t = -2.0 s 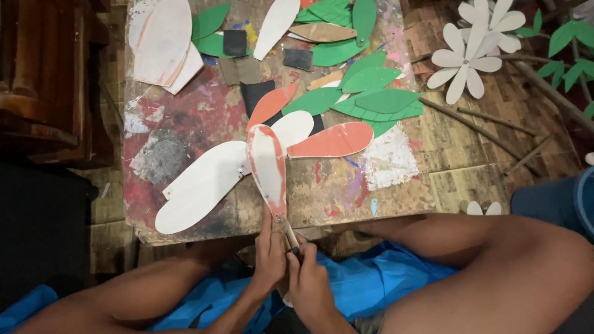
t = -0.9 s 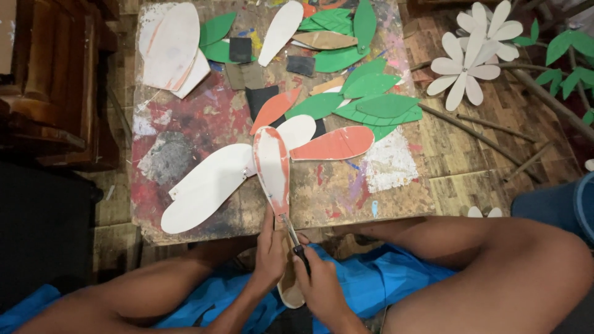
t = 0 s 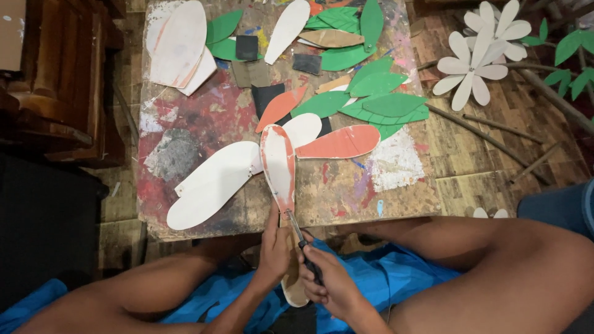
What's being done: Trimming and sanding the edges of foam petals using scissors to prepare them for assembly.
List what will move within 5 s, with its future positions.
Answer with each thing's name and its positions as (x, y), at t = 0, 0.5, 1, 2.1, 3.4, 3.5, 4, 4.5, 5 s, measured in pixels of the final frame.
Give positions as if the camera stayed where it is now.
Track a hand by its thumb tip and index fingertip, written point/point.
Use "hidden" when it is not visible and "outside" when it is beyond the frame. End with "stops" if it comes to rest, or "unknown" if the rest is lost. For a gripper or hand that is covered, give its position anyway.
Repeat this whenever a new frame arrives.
black-handled screwdriver: (303, 245) (308, 242) (344, 220) (339, 230) (342, 245) (340, 247) hidden hidden hidden
white petal with red-streaked back: (278, 167) (279, 166) (279, 167) (253, 160) (306, 266) (306, 273) (313, 289) (320, 289) (322, 286)
tan wooden petal with white back: (294, 271) (297, 267) (297, 264) (289, 257) (353, 182) (353, 187) (332, 190) (330, 190) (324, 186)
left hand: (287, 228)/(279, 194) (287, 221)/(277, 198) (287, 221)/(278, 193) (269, 216)/(273, 209) (301, 263)/(305, 270) (307, 271)/(315, 264) (313, 275)/(322, 252) (318, 263)/(327, 253) (318, 260)/(326, 252)
right hand: (310, 246)/(301, 259) (308, 254)/(305, 254) (344, 231)/(339, 233) (334, 240)/(331, 247) (342, 258)/(339, 248) (341, 265)/(340, 237) (338, 287)/(327, 248) (342, 279)/(333, 247) (339, 274)/(331, 242)

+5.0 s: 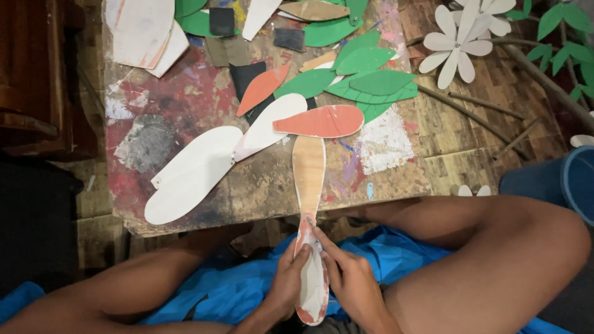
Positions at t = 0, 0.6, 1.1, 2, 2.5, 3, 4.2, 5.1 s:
left hand: (306, 248)/(314, 239) (300, 232)/(311, 232) (300, 230)/(311, 228) (301, 228)/(309, 219) (300, 229)/(310, 220) (299, 228)/(307, 216) (302, 228)/(308, 218) (304, 230)/(311, 219)
right hand: (327, 261)/(317, 229) (331, 252)/(313, 226) (326, 255)/(312, 225) (331, 247)/(319, 223) (328, 250)/(317, 226) (331, 241)/(317, 219) (330, 250)/(322, 225) (327, 257)/(321, 231)

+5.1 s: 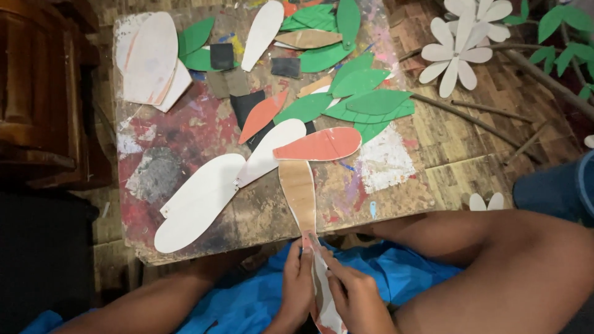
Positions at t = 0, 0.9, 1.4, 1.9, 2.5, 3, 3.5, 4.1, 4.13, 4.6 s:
left hand: (308, 252)/(314, 239) (307, 248)/(316, 242) (308, 247)/(314, 245) (309, 248)/(321, 241) (308, 245)/(326, 246) (306, 246)/(324, 245) (307, 245)/(327, 246) stops
right hand: (331, 281)/(324, 253) (326, 282)/(318, 253) (333, 276)/(321, 250) (332, 286)/(323, 254) (322, 290)/(319, 251) (319, 281)/(312, 253) (319, 288)/(328, 256) (329, 278)/(320, 261) (330, 276)/(319, 262) (328, 283)/(331, 257)

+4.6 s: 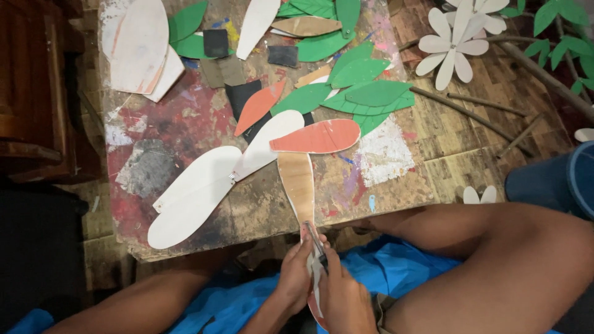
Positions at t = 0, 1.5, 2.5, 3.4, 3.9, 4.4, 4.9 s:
black-handled screwdriver: (319, 250) (344, 249) (347, 247) (356, 230) (363, 231) (344, 229) (340, 227)
white petal with red-streaked back: (316, 280) hidden (271, 274) (275, 258) (258, 173) (238, 158) (238, 158)
tan wooden petal with white back: (297, 185) (358, 194) (364, 200) (324, 182) stops
joined pair of white petals with brown backs: (233, 178) (233, 178) (233, 178) (233, 178) (233, 178) (232, 175) (198, 189)
left hand: (306, 237)/(327, 241) (316, 264)/(314, 242) (317, 266)/(310, 231) (282, 234)/(261, 209) (254, 216)/(247, 196) (219, 209)/(203, 188) (200, 199)/(183, 181)
right hand: (325, 276)/(329, 250) (342, 217)/(326, 206) (355, 217)/(326, 202) (344, 216)/(338, 210) (370, 208)/(354, 201) (336, 224)/(328, 213) (330, 225)/(322, 215)

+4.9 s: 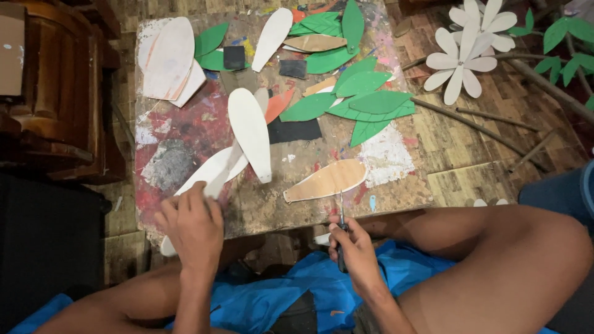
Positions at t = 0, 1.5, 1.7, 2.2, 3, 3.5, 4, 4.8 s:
black-handled screwdriver: (343, 232) (338, 245) (333, 245) (330, 239) (329, 240) (327, 238) (331, 239) (319, 243)
joined pair of white petals with brown backs: (213, 188) (298, 230) (310, 226) (309, 229) (309, 229) (309, 228) (302, 222) (296, 218)
left hand: (215, 199)/(201, 182) (299, 247)/(301, 226) (304, 244)/(312, 252) (302, 254)/(308, 261) (301, 254)/(308, 261) (300, 247)/(310, 256) (296, 237)/(304, 252) (292, 230)/(302, 244)
right hand: (333, 229)/(327, 220) (331, 255)/(332, 238) (327, 253)/(328, 235) (329, 253)/(329, 232) (326, 253)/(326, 233) (326, 252)/(324, 233) (328, 253)/(327, 226) (323, 264)/(318, 236)

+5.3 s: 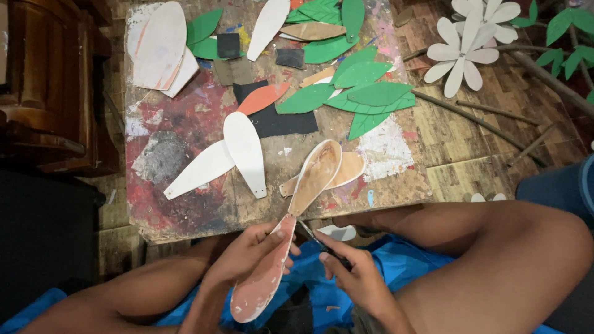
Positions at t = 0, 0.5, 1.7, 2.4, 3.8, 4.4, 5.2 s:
black-handled screwdriver: (324, 246) (328, 242) hidden (322, 280) (347, 241) (341, 242) (342, 240)
joined pair of white petals with brown backs: (291, 215) (292, 214) (311, 225) (291, 220) (311, 255) stops
left hand: (282, 233)/(293, 240) (285, 237)/(287, 232) (289, 243)/(297, 217) (282, 234)/(279, 211) (307, 260)/(317, 242) (310, 263)/(317, 245) (309, 257)/(312, 244)
right hand: (324, 260)/(314, 235) (331, 255)/(319, 229) (352, 235)/(359, 263) (312, 287)/(304, 258) (322, 258)/(323, 251) (316, 262)/(320, 253) (320, 260)/(323, 247)

